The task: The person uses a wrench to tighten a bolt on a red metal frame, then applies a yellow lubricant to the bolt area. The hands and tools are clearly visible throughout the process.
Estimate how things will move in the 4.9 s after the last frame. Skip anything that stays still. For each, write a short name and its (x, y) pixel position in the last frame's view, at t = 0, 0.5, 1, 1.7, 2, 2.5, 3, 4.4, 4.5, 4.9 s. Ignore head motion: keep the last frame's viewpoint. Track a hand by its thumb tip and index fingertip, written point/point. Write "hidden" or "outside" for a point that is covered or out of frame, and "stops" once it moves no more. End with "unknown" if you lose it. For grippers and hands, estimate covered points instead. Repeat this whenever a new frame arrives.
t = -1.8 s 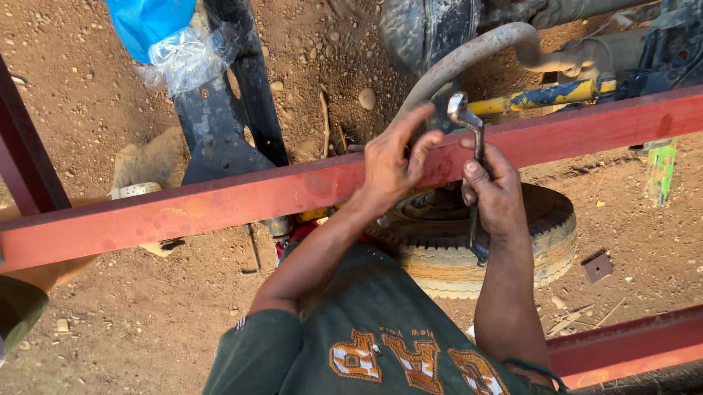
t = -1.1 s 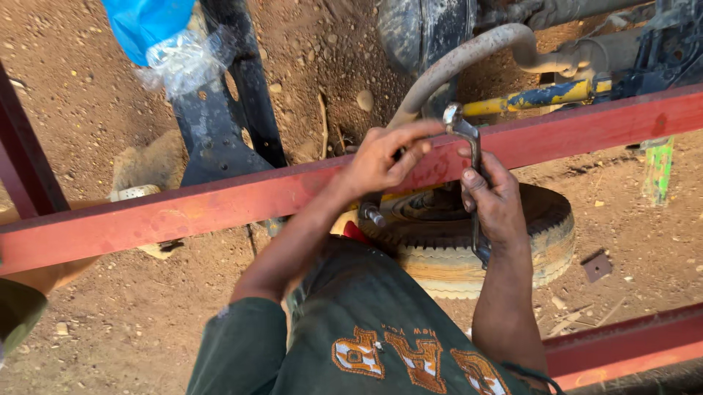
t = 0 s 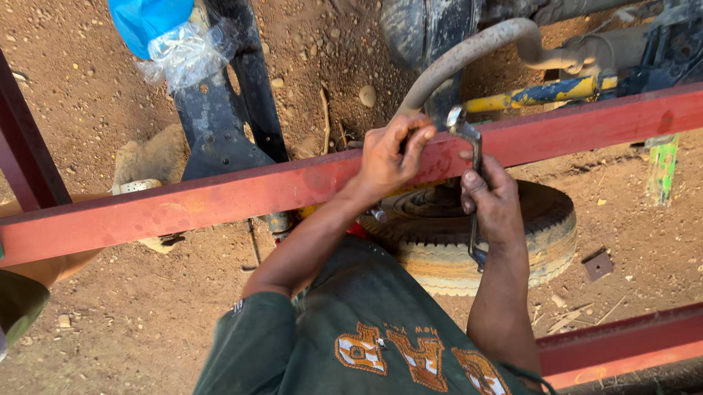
T-handle socket wrench: (404, 144) (405, 146) (399, 150) stops
left hand: (434, 129)/(428, 120) (428, 133)/(434, 117) (428, 146)/(432, 117) (420, 162)/(405, 138) (398, 170)/(407, 131) (394, 167)/(406, 136) (410, 167)/(402, 132) (403, 169)/(404, 135) (401, 167)/(402, 134) (401, 167)/(412, 139)
right hand: (465, 170)/(460, 156) (462, 171)/(457, 156) (464, 174)/(459, 157) (464, 173)/(460, 157) (464, 174)/(460, 157) (463, 177)/(460, 156) (460, 179)/(458, 158) (458, 184)/(456, 159) (459, 184)/(456, 160) (450, 184)/(445, 164)

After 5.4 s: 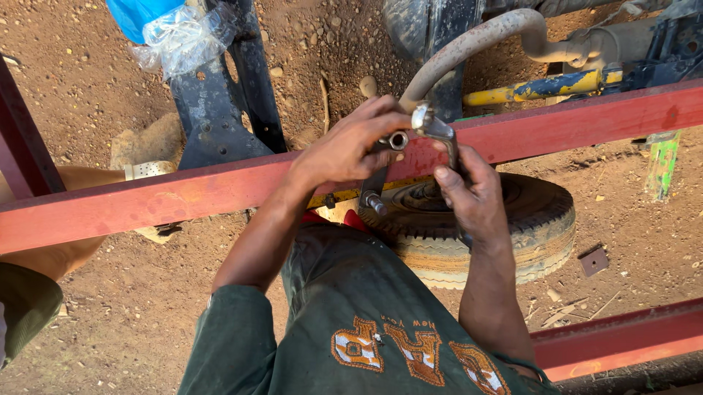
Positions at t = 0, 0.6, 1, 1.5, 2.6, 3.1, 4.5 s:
offset ring wrench: (455, 176) (435, 160) (431, 162) (445, 169) (425, 167) (414, 165) (413, 157)
T-handle socket wrench: (397, 140) (398, 142) (398, 141) (396, 141) (378, 126) (391, 132) (371, 119)
left hand: (397, 158)/(417, 122) (398, 160)/(416, 125) (392, 158)/(416, 131) (407, 155)/(401, 122) (358, 124)/(386, 121) (370, 128)/(404, 127) (363, 108)/(370, 102)
right hand: (438, 169)/(436, 147) (408, 147)/(410, 140) (402, 148)/(408, 145) (433, 142)/(430, 138) (423, 131)/(418, 128) (413, 117)/(432, 104) (380, 121)/(393, 123)

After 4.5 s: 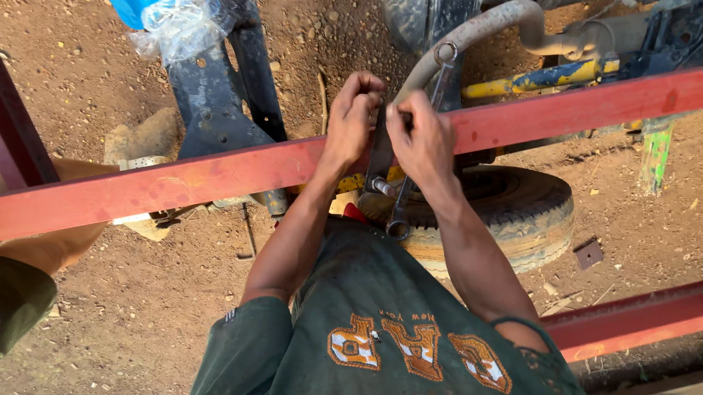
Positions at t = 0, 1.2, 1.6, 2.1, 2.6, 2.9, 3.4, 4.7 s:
T-handle socket wrench: (380, 108) (408, 125) stops
left hand: (372, 97)/(380, 91) (403, 135)/(412, 110) (401, 137)/(411, 105) (400, 131)/(411, 111) (402, 134)/(410, 113) (401, 134)/(409, 112) stops
right hand: (390, 107)/(402, 110) (405, 137)/(412, 113) (408, 134)/(418, 110) (402, 133)/(414, 107) (400, 130)/(416, 112) (401, 133)/(415, 111) (407, 136)/(410, 110) (394, 136)/(410, 117)

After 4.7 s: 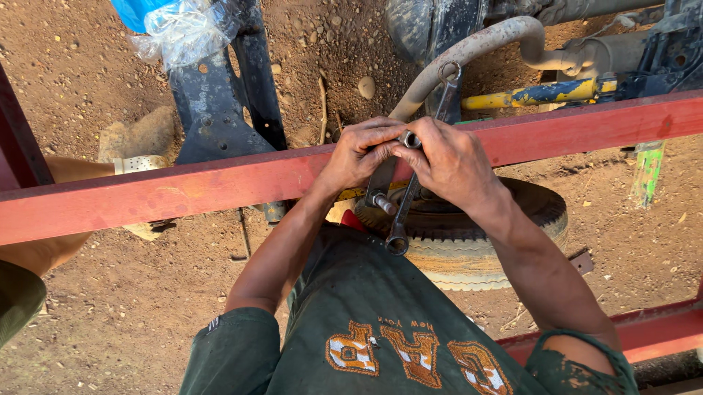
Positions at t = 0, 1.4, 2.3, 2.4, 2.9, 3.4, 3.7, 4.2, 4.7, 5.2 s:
offset ring wrench: (422, 159) (424, 161) (509, 159) (536, 159) (555, 82) (480, 211) (528, 188) (465, 217) (472, 192) (443, 163)
left hand: (397, 147)/(406, 128) (454, 145)/(421, 139) (391, 137)/(435, 107) (391, 140)/(435, 98) (410, 148)/(434, 108) (416, 143)/(428, 139) (419, 148)/(437, 129) (413, 149)/(433, 133) (400, 107)/(417, 156) (401, 111)/(428, 132)
right hand: (396, 151)/(412, 133) (437, 136)/(450, 132) (487, 137)/(473, 150) (471, 153)/(481, 150) (453, 140)/(477, 118) (448, 186)/(445, 179) (462, 165)/(467, 166) (438, 197)/(435, 187) (439, 183)/(455, 175) (405, 157)/(421, 129)

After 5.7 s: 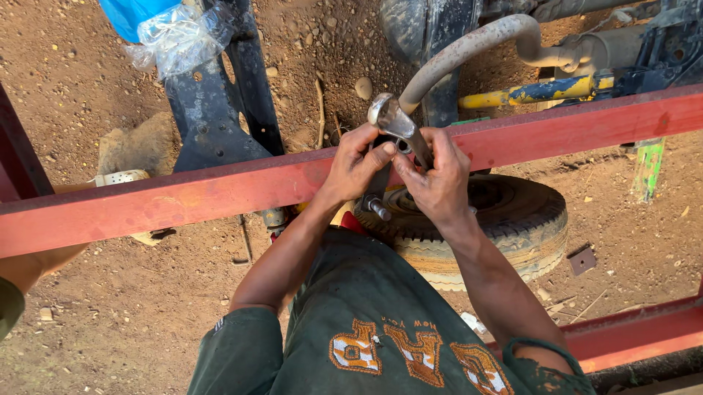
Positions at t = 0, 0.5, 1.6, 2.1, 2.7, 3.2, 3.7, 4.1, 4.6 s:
offset ring wrench: (428, 162) (441, 166) (480, 155) (466, 162) (474, 163) (475, 164) (468, 161) (502, 165) (495, 166)
left hand: (390, 149)/(395, 137) (411, 161)/(397, 125) (411, 163)/(400, 130) (398, 168)/(408, 141) (402, 161)/(405, 130) (412, 169)/(403, 128) (397, 168)/(411, 139) (407, 174)/(399, 120) (397, 165)/(405, 132)
right hand: (394, 155)/(416, 138) (417, 152)/(417, 131) (496, 146)/(451, 143) (456, 151)/(440, 164) (467, 149)/(457, 169) (458, 160)/(449, 150) (463, 154)/(436, 144) (469, 150)/(472, 151) (471, 147)/(471, 155)

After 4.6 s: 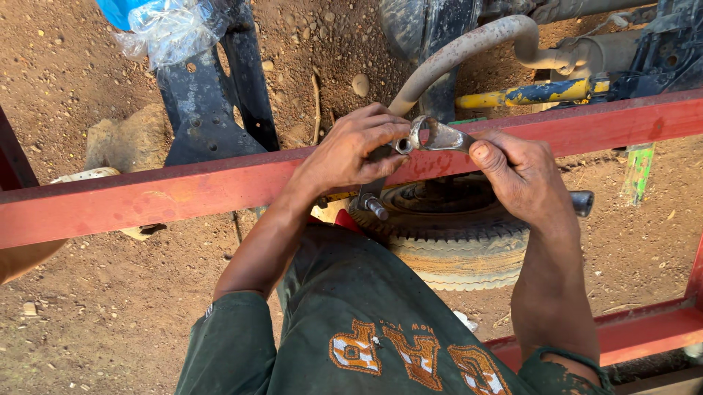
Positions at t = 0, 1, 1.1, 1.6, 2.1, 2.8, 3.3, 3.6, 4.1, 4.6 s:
offset ring wrench: (500, 165) (499, 170) (499, 169) (490, 181) (486, 189) (483, 183) (484, 187) (482, 189) (489, 178) (482, 184)
right hand: (476, 145)/(475, 153) (475, 153)/(474, 160) (474, 154)/(473, 156) (439, 177)/(455, 167) (437, 178)/(448, 171) (454, 169)/(459, 166) (439, 178)/(445, 172) (434, 179)/(443, 171) (482, 172)/(464, 173) (464, 175)/(458, 177)

